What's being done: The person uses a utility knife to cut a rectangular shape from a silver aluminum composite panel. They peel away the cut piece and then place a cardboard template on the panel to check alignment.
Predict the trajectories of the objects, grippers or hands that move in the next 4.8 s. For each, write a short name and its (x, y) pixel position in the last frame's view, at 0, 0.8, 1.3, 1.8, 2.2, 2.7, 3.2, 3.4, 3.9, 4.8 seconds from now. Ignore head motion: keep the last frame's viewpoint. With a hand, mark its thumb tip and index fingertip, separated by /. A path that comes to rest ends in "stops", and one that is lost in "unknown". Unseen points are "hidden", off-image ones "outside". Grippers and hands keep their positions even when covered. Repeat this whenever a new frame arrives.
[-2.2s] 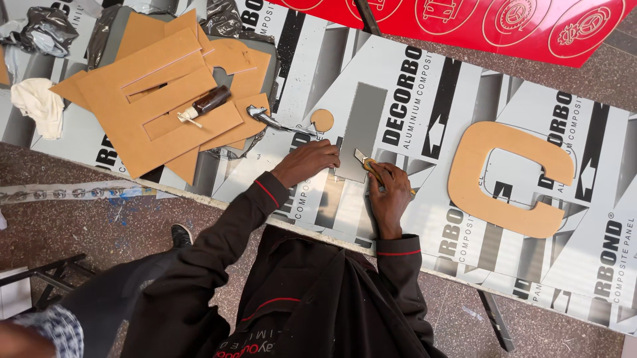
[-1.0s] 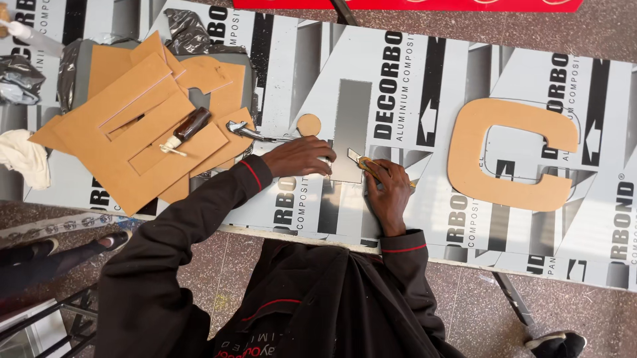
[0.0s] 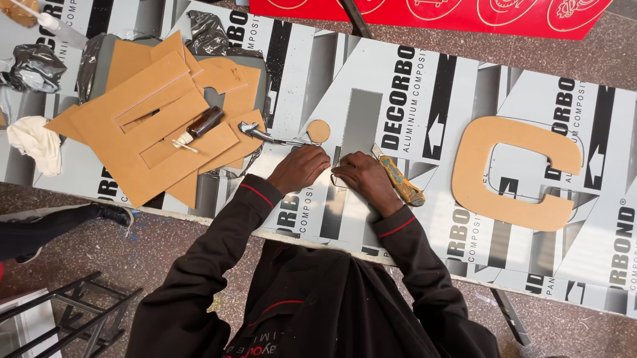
strip of protective film: (332, 171) (336, 160) (334, 161) (335, 161) (338, 156) (337, 155) (336, 151) (338, 149) (337, 150) (346, 124)
left hand: (330, 165)/(325, 166) (336, 174)/(332, 169) (331, 171)/(330, 173) (338, 178)/(330, 163) (345, 165)/(331, 160) (337, 158)/(332, 163) (345, 161)/(333, 155) (342, 153)/(330, 149) (333, 145)/(328, 155) (351, 126)/(344, 128)
right hand: (335, 175)/(336, 172) (343, 157)/(343, 156) (335, 171)/(333, 161) (332, 169)/(335, 166) (352, 150)/(345, 147) (342, 158)/(340, 147) (335, 149)/(331, 146) (340, 148)/(338, 129) (347, 139)/(345, 128) (378, 115)/(367, 115)

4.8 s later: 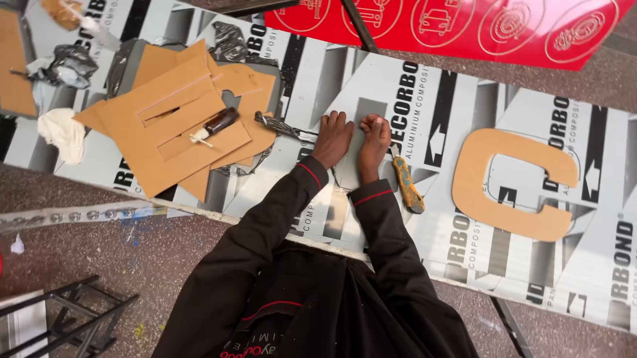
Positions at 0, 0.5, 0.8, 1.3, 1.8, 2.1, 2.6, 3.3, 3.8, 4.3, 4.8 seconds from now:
strip of protective film: (350, 127) (350, 122) (350, 117) (353, 116) (349, 108) (354, 104) (352, 98) (358, 98) (361, 91) stops
left hand: (355, 129)/(348, 130) (354, 116)/(338, 122) (354, 114)/(347, 117) (359, 117)/(345, 110) (345, 94)/(343, 105) (355, 98)/(351, 98) (348, 94)/(350, 96) (358, 92)/(356, 94) (361, 91)/(358, 91) (361, 99)/(360, 91) (355, 69)/(356, 75)
right hand: (380, 118)/(370, 118) (382, 119)/(371, 120) (381, 120)/(370, 121) (381, 121)/(370, 122) (384, 120)/(373, 121) (384, 121)/(372, 122) (382, 121)/(371, 123) (381, 120)/(370, 123) (363, 94)/(373, 90) (384, 86)/(381, 85) (364, 91)/(369, 93)

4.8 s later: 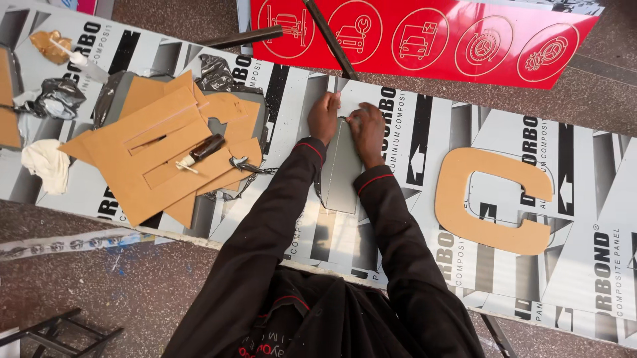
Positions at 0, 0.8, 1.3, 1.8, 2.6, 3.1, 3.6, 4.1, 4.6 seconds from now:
yellow utility knife: hidden hidden hidden hidden (378, 180) (392, 142) (388, 132) (388, 122) (381, 112)
left hand: (337, 96)/(338, 101) (348, 110)/(343, 112) (349, 118)/(345, 110) (347, 117)/(345, 106) (342, 117)/(353, 118) (345, 117)/(349, 117) (338, 109)/(347, 109) stops
right hand: (347, 116)/(351, 118) (348, 117)/(357, 115) (361, 103)/(364, 103) (360, 110)/(367, 105) (377, 183)/(385, 175) (382, 145)/(382, 133) (376, 138)/(373, 127) (379, 131)/(374, 122) (378, 124)/(369, 115)

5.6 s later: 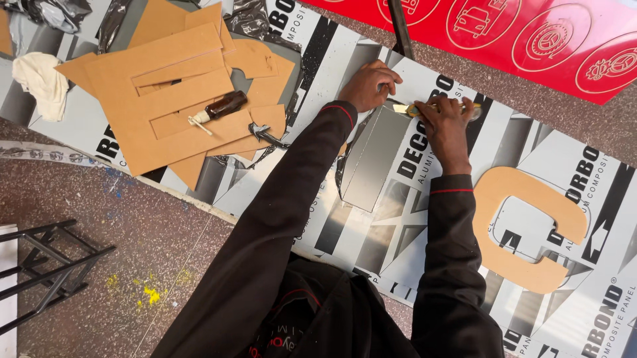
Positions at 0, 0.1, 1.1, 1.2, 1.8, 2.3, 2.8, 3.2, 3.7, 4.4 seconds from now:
yellow utility knife: (435, 110) (433, 111) (426, 111) (431, 110) (424, 109) (445, 141) (453, 148) (449, 146) (430, 116) (419, 105)
strip of protective film: (392, 100) (391, 102) (389, 101) (389, 102) (387, 100) (392, 107) (407, 100) (401, 101) (394, 94) (395, 92)
left hand: (383, 87)/(391, 96) (383, 87)/(391, 96) (381, 86)/(391, 95) (381, 86)/(391, 96) (380, 86)/(389, 95) (399, 119)/(410, 97) (406, 93)/(408, 96) (400, 102)/(406, 88) (394, 90)/(390, 90) (395, 90)/(390, 89)
right hand: (421, 114)/(416, 104) (420, 117)/(409, 105) (412, 115)/(405, 103) (420, 112)/(411, 101) (416, 119)/(402, 102) (440, 138)/(448, 127) (440, 143)/(450, 130) (438, 143)/(447, 133) (420, 124)/(409, 108) (408, 117)/(394, 107)

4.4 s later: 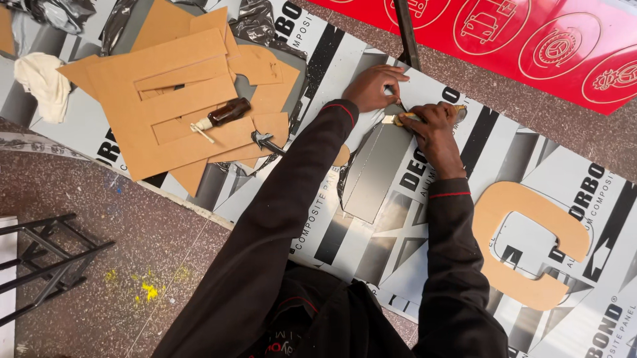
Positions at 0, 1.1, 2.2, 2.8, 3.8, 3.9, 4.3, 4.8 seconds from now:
yellow utility knife: (424, 117) (398, 132) (386, 157) (383, 176) (455, 172) (455, 172) (469, 178) (464, 194)
strip of protective film: (400, 102) (401, 107) (405, 110) (405, 109) (406, 110) (402, 105) (404, 109) (421, 120)
left hand: (400, 100)/(395, 100) (401, 102)/(396, 101) (401, 103)/(396, 103) (404, 104)/(397, 103) (424, 134)/(421, 132) (421, 134)/(421, 134) (415, 132)/(422, 125) (429, 125)/(423, 123)
right hand: (412, 128)/(399, 119) (391, 149)/(378, 145) (386, 174)/(374, 162) (372, 198)/(361, 190) (450, 171)/(455, 172) (450, 170)/(454, 171) (461, 174)/(464, 176) (411, 143)/(422, 154)

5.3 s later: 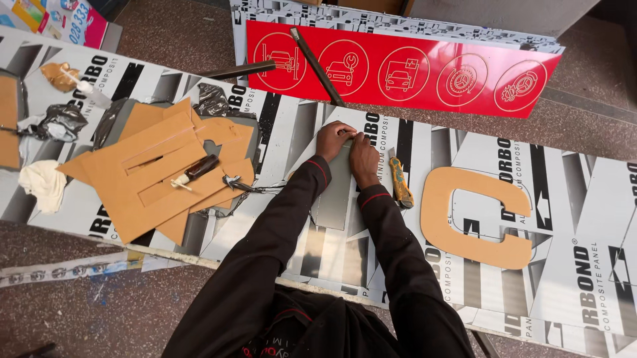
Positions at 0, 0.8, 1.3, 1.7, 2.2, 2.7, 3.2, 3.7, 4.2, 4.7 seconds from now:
strip of protective film: (350, 137) (349, 140) (362, 145) (360, 143) stops
left hand: (356, 134)/(356, 131) (365, 153)/(361, 151) (365, 142)/(356, 138) (360, 137)/(360, 143) (366, 156)/(360, 158) (372, 156)/(363, 150) (370, 171)/(365, 168) (372, 167)/(367, 167) (367, 179)/(365, 172) (367, 181)/(364, 172)
right hand: (357, 140)/(359, 142) (378, 147)/(374, 151) (362, 147)/(371, 157) (362, 146)/(367, 153) (379, 146)/(376, 159) (365, 156)/(370, 167) (374, 151)/(375, 165) (364, 173)/(371, 181) (375, 167)/(376, 182) (355, 183)/(368, 195)

